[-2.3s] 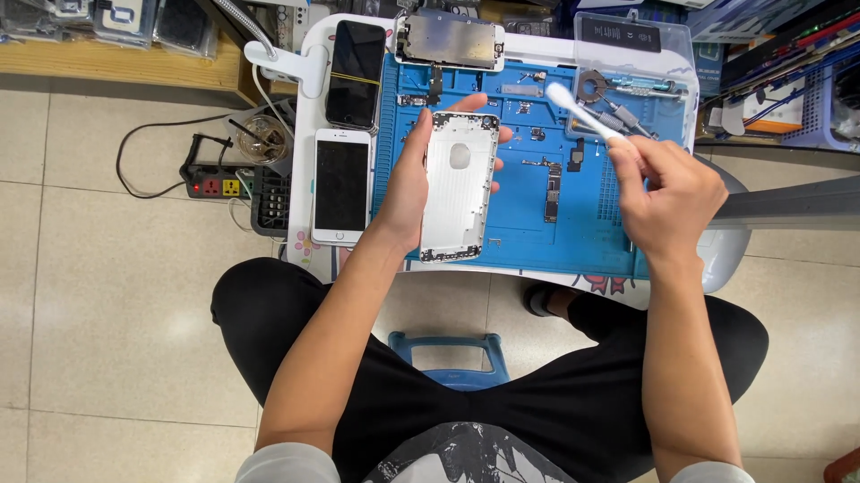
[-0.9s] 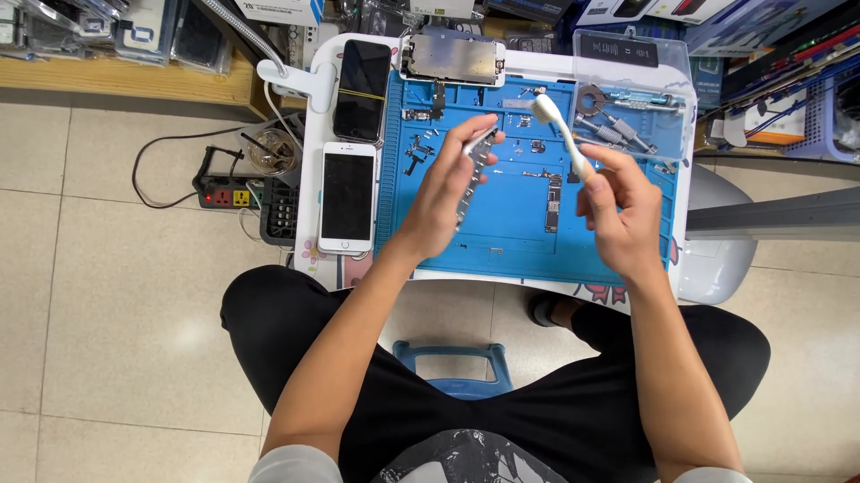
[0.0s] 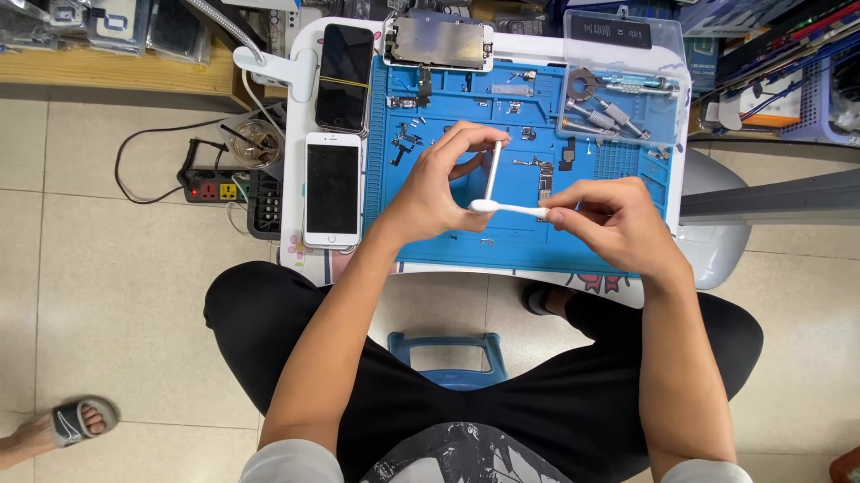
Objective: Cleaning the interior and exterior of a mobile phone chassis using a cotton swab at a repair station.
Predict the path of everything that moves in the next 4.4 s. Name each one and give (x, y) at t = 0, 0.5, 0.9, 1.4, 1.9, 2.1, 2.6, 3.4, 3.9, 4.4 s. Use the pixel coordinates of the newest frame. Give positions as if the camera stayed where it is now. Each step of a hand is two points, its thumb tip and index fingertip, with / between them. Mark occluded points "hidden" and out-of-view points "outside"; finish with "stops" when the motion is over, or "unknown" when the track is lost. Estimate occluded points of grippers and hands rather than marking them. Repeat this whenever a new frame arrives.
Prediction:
white toothbrush: (535, 212) (538, 200) (547, 183) (547, 181) (544, 197) (549, 184) (549, 190) (543, 213) (548, 190) (584, 153)
left hand: (494, 218)/(506, 139) (485, 219)/(493, 139) (493, 218)/(504, 143) (490, 217)/(500, 143) (493, 219)/(503, 142) (497, 218)/(505, 141) (496, 219)/(504, 142) (498, 224)/(509, 142) (500, 225)/(511, 144) (521, 206)/(502, 136)
right hand: (547, 210)/(541, 210) (545, 200)/(539, 198) (555, 185)/(548, 181) (553, 183)/(548, 180) (543, 194)/(539, 194) (553, 184)/(547, 183) (552, 188)/(545, 188) (546, 209)/(539, 211) (552, 186)/(546, 184) (583, 162)/(565, 162)

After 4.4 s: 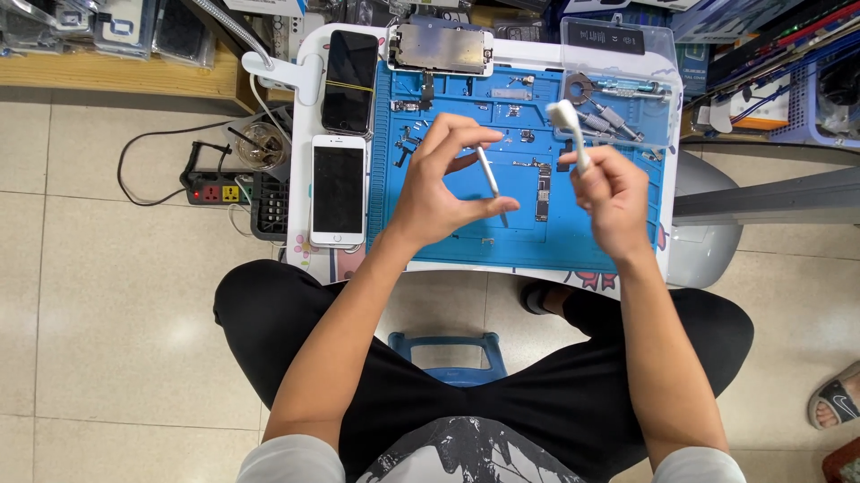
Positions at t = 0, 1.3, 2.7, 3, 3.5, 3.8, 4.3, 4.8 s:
silver phone chassis: (490, 178) (467, 167) stops
white toothbrush: (580, 154) (499, 212) (500, 199) (506, 192) (513, 193) (504, 197) (509, 193) (502, 202)
left hand: (521, 204)/(503, 137) (468, 173)/(451, 183) stops
right hand: (580, 162)/(562, 163) (508, 212)/(491, 247) (507, 198)/(495, 230) (508, 195)/(509, 223) (519, 195)/(509, 226) (513, 199)/(501, 232) (516, 193)/(507, 227) (511, 202)/(499, 235)

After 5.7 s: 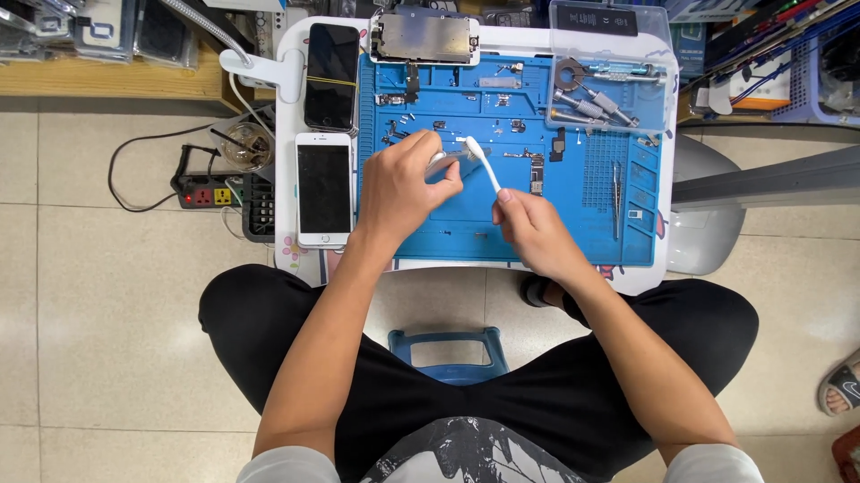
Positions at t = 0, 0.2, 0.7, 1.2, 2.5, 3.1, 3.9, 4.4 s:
right hand: (504, 190)/(495, 225) (512, 181)/(504, 216) (506, 188)/(499, 220) (503, 192)/(487, 156) (499, 194)/(486, 153) (489, 203)/(477, 161) stops

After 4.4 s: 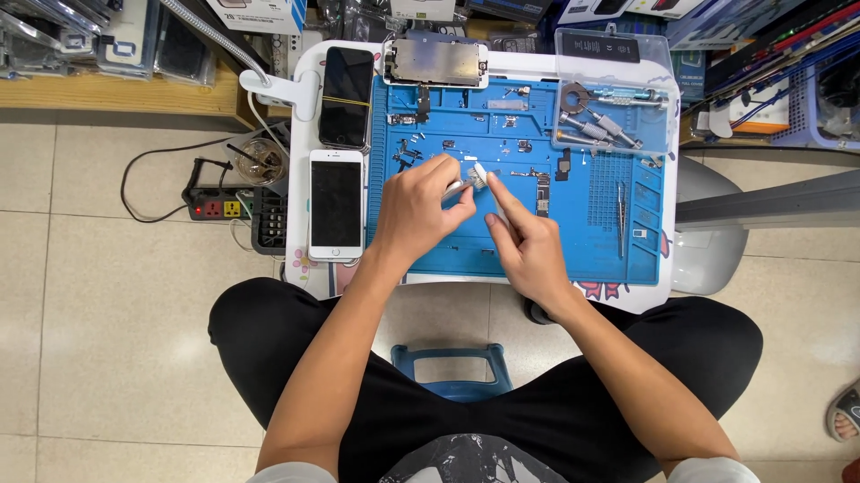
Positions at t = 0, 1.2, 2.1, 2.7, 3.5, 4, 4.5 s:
silver phone chassis: (460, 188) (459, 187) (472, 189) (495, 190) (486, 180) stops
white toothbrush: (505, 217) (504, 213) (540, 191) (573, 192) (511, 221) (510, 221) (501, 225)
left hand: (469, 184)/(450, 200) (468, 187)/(447, 202) (471, 186)/(447, 202) (487, 200)/(484, 159) (480, 190)/(491, 182) (479, 190)/(495, 177) (481, 186)/(498, 171)
right hand: (494, 221)/(488, 180) (495, 218)/(485, 179) (532, 191)/(533, 152) (534, 194)/(536, 196) (508, 218)/(493, 220) (508, 222)/(489, 217) (501, 224)/(481, 212)

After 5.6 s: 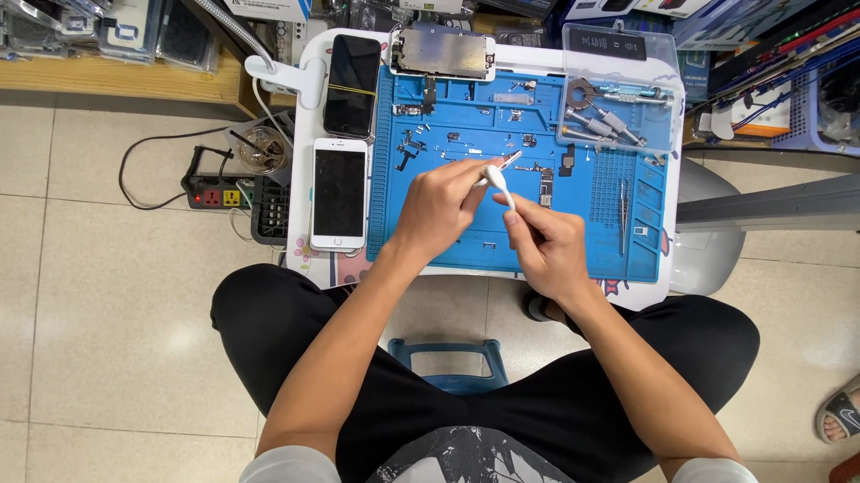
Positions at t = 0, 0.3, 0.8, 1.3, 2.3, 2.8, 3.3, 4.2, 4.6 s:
white toothbrush: (515, 212) (528, 200) (522, 200) (540, 190) (534, 193) (544, 192) (528, 208) (537, 204) (561, 193)
right hand: (512, 213)/(495, 199) (527, 201)/(508, 186) (522, 203)/(503, 188) (541, 191)/(520, 176) (537, 197)/(516, 181) (545, 199)/(547, 151) (523, 211)/(511, 176) (537, 203)/(517, 168) (554, 199)/(548, 157)

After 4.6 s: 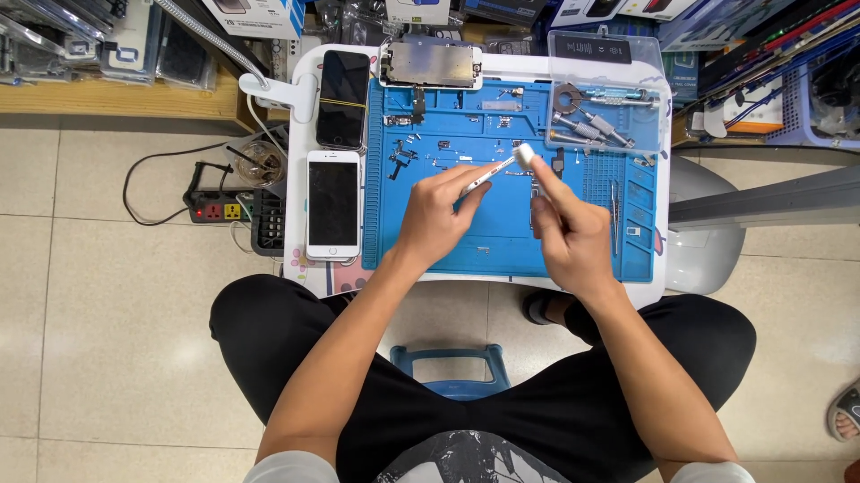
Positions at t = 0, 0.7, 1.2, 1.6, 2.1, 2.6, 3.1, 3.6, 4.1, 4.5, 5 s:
silver phone chassis: (489, 174) (483, 179) (488, 175) (485, 179) (486, 178) (487, 178) (484, 180) (484, 178) (475, 187) stops
white toothbrush: (548, 196) (535, 200) (536, 196) (540, 199) (542, 196) (539, 198) (539, 206) (530, 214) (523, 208) (521, 209) (515, 211)
left hand: (487, 179)/(502, 164) (485, 182)/(502, 166) (490, 180)/(505, 162) (488, 180)/(503, 165) (487, 182)/(502, 167) (488, 182)/(502, 167) (486, 182)/(503, 168) (484, 182)/(500, 169) (487, 190)/(490, 180) (477, 195)/(476, 189) (473, 196)/(466, 191)
right hand: (542, 202)/(533, 161) (532, 201)/(516, 166) (535, 199)/(521, 161) (539, 199)/(524, 165) (540, 198)/(525, 162) (538, 199)/(521, 162) (538, 196)/(528, 153) (528, 198)/(519, 160) (520, 207)/(512, 169) (518, 210)/(507, 171) (515, 215)/(500, 173)

